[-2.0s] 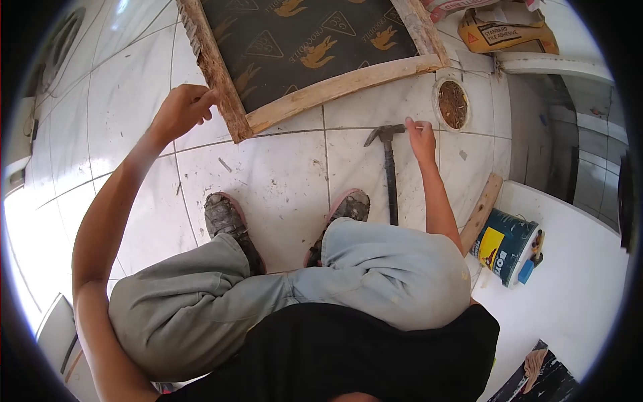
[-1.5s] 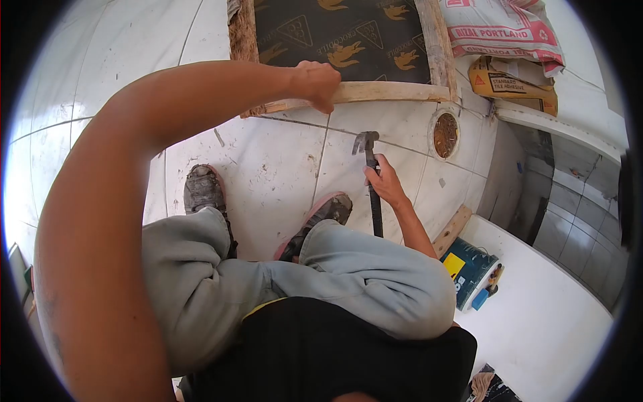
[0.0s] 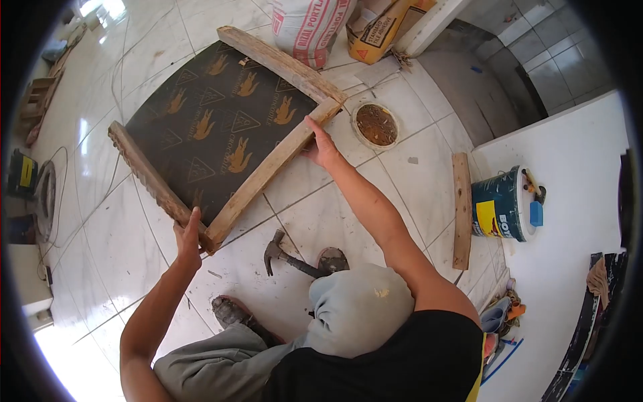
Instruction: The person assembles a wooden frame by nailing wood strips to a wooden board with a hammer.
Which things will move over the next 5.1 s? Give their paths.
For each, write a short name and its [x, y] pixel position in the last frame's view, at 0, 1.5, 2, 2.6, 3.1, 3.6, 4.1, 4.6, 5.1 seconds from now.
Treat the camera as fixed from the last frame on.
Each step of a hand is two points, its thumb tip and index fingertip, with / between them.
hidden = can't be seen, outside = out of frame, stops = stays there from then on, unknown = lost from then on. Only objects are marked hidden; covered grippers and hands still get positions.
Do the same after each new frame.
black plywood board with wood frame: [221, 126] [194, 191] [195, 155] [200, 152] [205, 136] [229, 134] stops
claw hammer with black handle: [298, 264] [298, 264] [298, 264] [298, 264] [298, 264] [299, 258] [319, 174] [298, 252] [306, 257]
left hand: [197, 211]/[182, 217] [121, 260]/[138, 245] [139, 217]/[150, 211] [143, 196]/[157, 194] [141, 140]/[129, 148] [256, 168]/[257, 141] [262, 166]/[259, 140] [259, 170]/[262, 140] [256, 169]/[262, 140]
right hand: [310, 118]/[303, 124] [236, 241]/[215, 245] [264, 198]/[245, 190] [315, 108]/[324, 104] [316, 129]/[323, 128] [302, 265]/[303, 253] [303, 163]/[310, 172] [297, 260]/[299, 249] [368, 145]/[370, 141]

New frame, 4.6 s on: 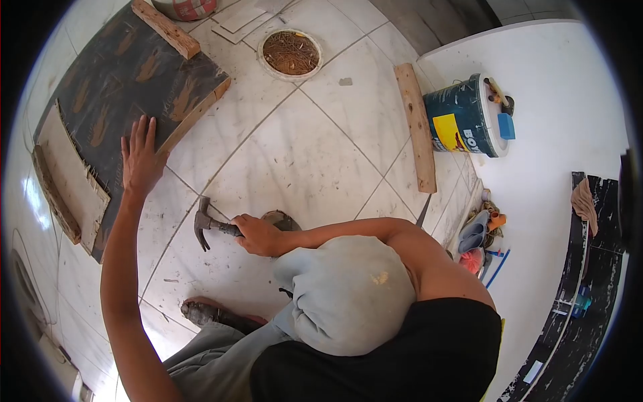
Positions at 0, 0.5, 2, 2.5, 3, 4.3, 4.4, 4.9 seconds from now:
claw hammer with black handle: [236, 230] [245, 235] [245, 235] [245, 235] [245, 235] [239, 116] [248, 116] [244, 90]
handful of nails: hidden hidden [267, 80] [218, 159] [217, 156] hidden hidden hidden
left hand: [161, 153]/[152, 118] [158, 154]/[152, 118] [211, 118]/[228, 110] [202, 149]/[215, 150] [203, 138]/[218, 136] [195, 91]/[194, 87] [196, 91]/[194, 87] [165, 90]/[166, 79]
right hand: [238, 239]/[237, 224] [285, 76]/[286, 70] [261, 73]/[260, 78] [232, 95]/[235, 92] [246, 115]/[247, 120] [226, 97]/[236, 110] [228, 104]/[241, 117] [225, 88]/[232, 104]

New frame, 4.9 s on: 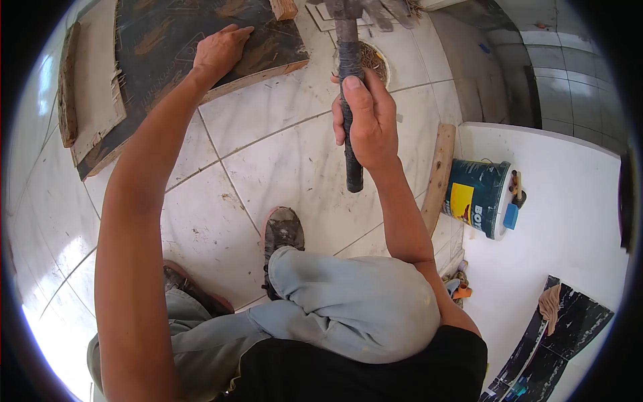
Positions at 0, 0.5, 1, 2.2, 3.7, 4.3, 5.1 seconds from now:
black plywood board with wood frame: [171, 50] [171, 50] [171, 50] [171, 50] [171, 50] [140, 53] [88, 106]
claw hammer with black handle: [351, 90] [313, 90] [310, 97] [300, 129] [245, 211] stops
loose wooden plank: [438, 181] [438, 181] [438, 181] [438, 181] [436, 184] [316, 175] [134, 224]
left hand: [242, 37]/[248, 27] [238, 44]/[252, 31] [240, 44]/[253, 30] [237, 40]/[247, 30] [72, 147]/[73, 160] [73, 126]/[65, 142] [64, 121]/[59, 133]
right hand: [341, 79]/[330, 95] [317, 85]/[314, 103] [304, 88]/[307, 108] [288, 127]/[300, 139] [430, 216]/[452, 215] [364, 224]/[372, 201] [164, 214]/[173, 211]

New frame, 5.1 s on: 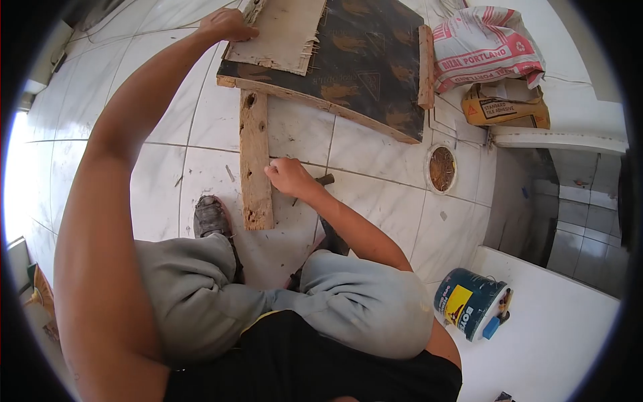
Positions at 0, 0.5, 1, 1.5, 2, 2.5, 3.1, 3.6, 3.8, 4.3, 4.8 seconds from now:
claw hammer with black handle: [321, 206] [322, 197] [325, 112] [289, 119] [294, 96] [300, 103] [353, 40] [314, 76] [286, 99] [290, 81] [289, 94]
left hand: [256, 31]/[236, 34] [217, 27]/[226, 31] [220, 41]/[231, 41] [248, 57]/[252, 54] [249, 67]/[251, 65] [225, 29]/[225, 29] [225, 33]/[226, 36] stops
right hand: [268, 170]/[272, 175] [320, 225]/[330, 211] [316, 115]/[321, 132] [280, 114]/[287, 132] [283, 99]/[289, 119] [296, 101]/[297, 124] [306, 60]/[302, 91] [299, 85]/[295, 102] [284, 95]/[291, 117] [286, 90]/[293, 112] [285, 98]/[294, 116]

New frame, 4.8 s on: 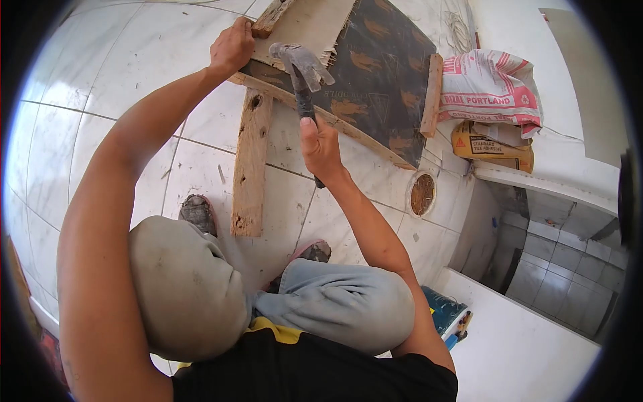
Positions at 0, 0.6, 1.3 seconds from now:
claw hammer with black handle: [306, 111] [319, 229] [321, 231]
left hand: [250, 22]/[247, 26] [230, 26]/[230, 26] [259, 135]/[234, 144]
right hand: [304, 117]/[304, 133] [313, 240]/[321, 241] [341, 224]/[340, 227]

